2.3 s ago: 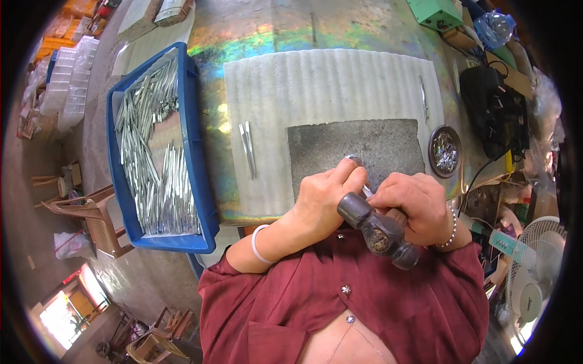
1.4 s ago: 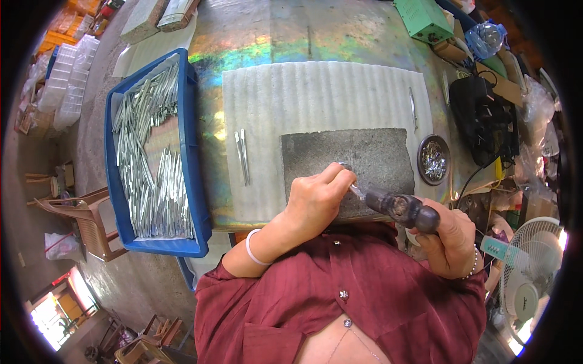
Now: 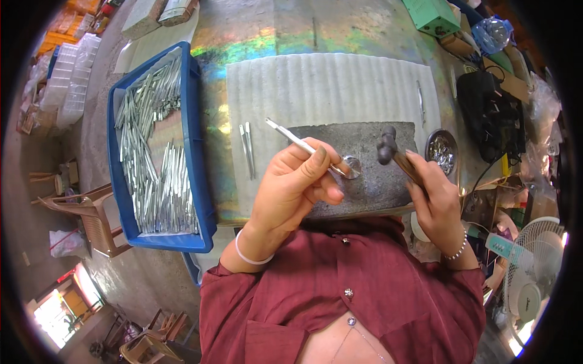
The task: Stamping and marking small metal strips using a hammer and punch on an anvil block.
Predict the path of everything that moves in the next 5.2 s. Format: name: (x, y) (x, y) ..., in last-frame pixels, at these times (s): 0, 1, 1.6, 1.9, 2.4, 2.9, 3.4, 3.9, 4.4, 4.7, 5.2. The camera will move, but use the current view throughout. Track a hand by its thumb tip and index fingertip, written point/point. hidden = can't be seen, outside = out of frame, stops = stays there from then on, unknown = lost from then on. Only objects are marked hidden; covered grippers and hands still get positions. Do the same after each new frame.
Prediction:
ball-peen hammer with wooden handle: (401, 161) (369, 143) stops
slim silver metal strip: (306, 147) (326, 135) (326, 163) (354, 161) (360, 170) (363, 171) (355, 190) (363, 199) (367, 197) (371, 192) (326, 152)
slim silver metal strip with pointed tip: (421, 102) (421, 102) (433, 89) (393, 176) (370, 163) (373, 167) (360, 190) (368, 200) (372, 199) (376, 194) (428, 103)
left hand: (318, 151)/(333, 159) (340, 150)/(344, 150) (330, 165)/(337, 153) (349, 176)/(357, 156) (352, 180)/(355, 167) (358, 183)/(357, 171) (362, 179)/(358, 179) (374, 184)/(368, 187) (382, 182)/(373, 187) (386, 179)/(375, 184) (325, 147)/(329, 141)
right hand: (415, 185)/(413, 154) (423, 127)/(423, 109) (434, 96)/(433, 87) (396, 169)/(395, 163) (361, 174)/(366, 162) (361, 176)/(366, 165) (365, 143)/(373, 157) (370, 152)/(378, 166) (376, 151)/(383, 167) (381, 147)/(386, 161) (429, 77)/(429, 80)

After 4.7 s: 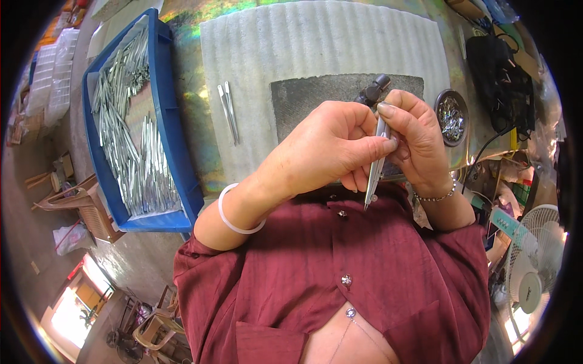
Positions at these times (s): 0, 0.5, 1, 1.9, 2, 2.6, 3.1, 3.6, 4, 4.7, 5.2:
slim silver metal strip: (375, 159) (315, 111) (374, 124) (343, 174) (342, 172) (340, 173) (342, 179) (347, 180) (344, 170) (341, 167) (333, 155)
slim silver metal strip with pointed tip: (381, 161) (436, 61) (420, 52) stops
left hand: (394, 143)/(380, 149) (316, 103)/(320, 96) (335, 124)/(341, 123) (342, 181)/(347, 176) (341, 180)/(346, 174) (338, 179)/(345, 170) (342, 187)/(347, 177) (347, 185)/(354, 176) (352, 179)/(334, 172) (343, 175)/(345, 169) (317, 165)/(323, 153)
right hand: (387, 104)/(393, 122) (437, 33)/(437, 37) (378, 135)/(373, 114) (338, 146)/(337, 146) (336, 144)/(336, 145) (330, 141)/(332, 144) (336, 153)/(336, 154) (342, 147)/(341, 150) (350, 136)/(343, 139) (337, 138)/(342, 140) (334, 135)/(340, 133)

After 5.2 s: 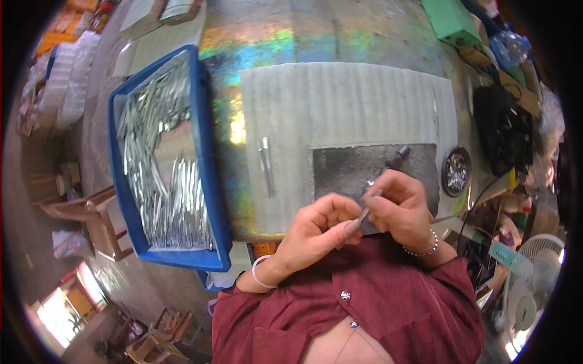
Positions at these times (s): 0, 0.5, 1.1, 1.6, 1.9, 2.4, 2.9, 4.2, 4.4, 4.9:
ball-peen hammer with wooden handle: (397, 163) (397, 163) (397, 163) (397, 163) (397, 163) (397, 163) (397, 163) (447, 184) (462, 172) (463, 162)
slim silver metal strip: (363, 215) (272, 192) (266, 167) stops
slim silver metal strip: hidden hidden hidden hidden hidden hidden hidden (343, 206) (340, 207) (314, 204)
left hand: (352, 224)/(357, 213) (273, 183)/(273, 172) (264, 185)/(252, 171) (280, 199)/(269, 189) (239, 361)/outside outside (157, 148)/(150, 150) (343, 211)/(343, 208) (338, 211)/(338, 205) (331, 211)/(333, 201)
right hand: (370, 202)/(373, 200) (352, 226)/(347, 205) (349, 232)/(344, 221) (332, 243)/(326, 233) (320, 255)/(314, 246) (305, 270)/(297, 262) (314, 263)/(308, 253) (443, 193)/(440, 171) (455, 181)/(457, 161) (459, 168)/(464, 164)

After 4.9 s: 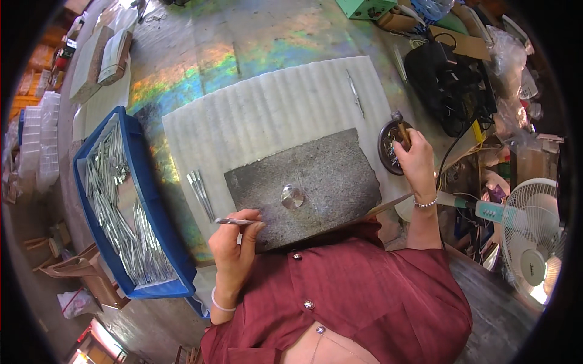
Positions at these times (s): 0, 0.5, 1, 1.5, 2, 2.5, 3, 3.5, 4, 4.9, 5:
ball-peen hammer with wooden handle: (403, 133) (407, 133) (412, 132) (409, 130) (416, 135) (361, 167) (321, 190) (317, 189) (310, 193) (337, 187) (337, 188)
slim silver metal strip: (237, 222) (126, 355) (124, 330) (124, 311) (253, 220) (257, 201) (260, 201) (251, 209) (231, 203) (262, 201) (262, 201)
left hand: (256, 225)/(254, 215) outside (242, 351)/(255, 343) (183, 307)/(207, 297) (269, 222)/(271, 220) (274, 210)/(284, 203) (267, 210)/(280, 204) (277, 218)/(281, 210) (247, 208)/(252, 202) (285, 201)/(288, 198) (285, 201)/(288, 198)
right hand: (399, 141)/(404, 135) (402, 139)/(405, 136) (404, 136)/(410, 131) (404, 139)/(408, 138) (405, 143)/(406, 144) (344, 192)/(343, 183) (303, 227)/(303, 211) (299, 221)/(303, 209) (307, 207)/(305, 181) (325, 202)/(325, 187) (324, 201)/(325, 187)

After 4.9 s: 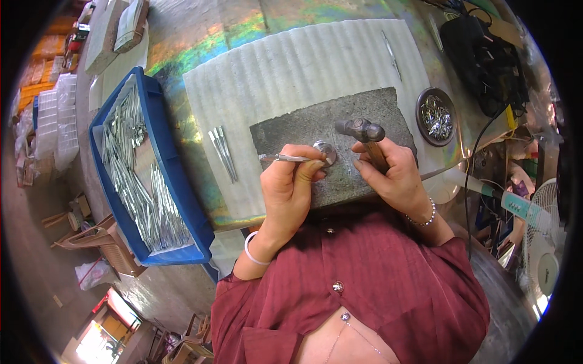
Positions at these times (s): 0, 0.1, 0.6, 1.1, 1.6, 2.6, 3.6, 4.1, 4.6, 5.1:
ball-peen hammer with wooden handle: (373, 150) (373, 151) (371, 149) (390, 177) (360, 209) (492, 303) (384, 126) (369, 131) stops
slim silver metal strip: (291, 158) (292, 158) (294, 158) (345, 182) (340, 178) (342, 169) (252, 151) (275, 135) (297, 135) (310, 143)
left hand: (317, 159)/(320, 157) (317, 159)/(320, 156) (317, 158)/(318, 156) (324, 175)/(330, 159) (335, 176)/(334, 163) (320, 168)/(334, 165) (267, 153)/(289, 160) (305, 155)/(294, 122) (322, 159)/(309, 123) (329, 166)/(328, 139)
right hand: (360, 165)/(361, 148) (359, 164)/(360, 148) (359, 164)/(361, 149) (363, 200)/(359, 171) (348, 205)/(345, 198) (440, 291)/(448, 291) (398, 156)/(386, 122) (389, 135)/(384, 109) (390, 46)/(389, 30) (395, 49)/(391, 33)

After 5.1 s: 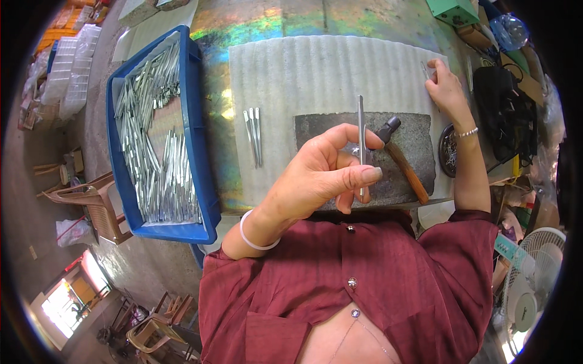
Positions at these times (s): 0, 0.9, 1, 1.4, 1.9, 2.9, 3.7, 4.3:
slim silver metal strip: (362, 146) (348, 176) (357, 192) (360, 204) (358, 197) (348, 187) (348, 193) (359, 199)
left hand: (378, 170)/(376, 146) (340, 159)/(358, 156) (354, 176)/(370, 177) (365, 191)/(376, 201) (362, 182)/(372, 191) (354, 180)/(356, 180) (354, 189)/(356, 187) (369, 197)/(359, 186)
right hand: (432, 80)/(432, 64) (374, 204)/(369, 197) (388, 191)/(385, 178) (367, 169)/(361, 167) (361, 164)/(353, 159) (352, 155)/(350, 155) (353, 161)/(345, 155) (370, 165)/(357, 162)

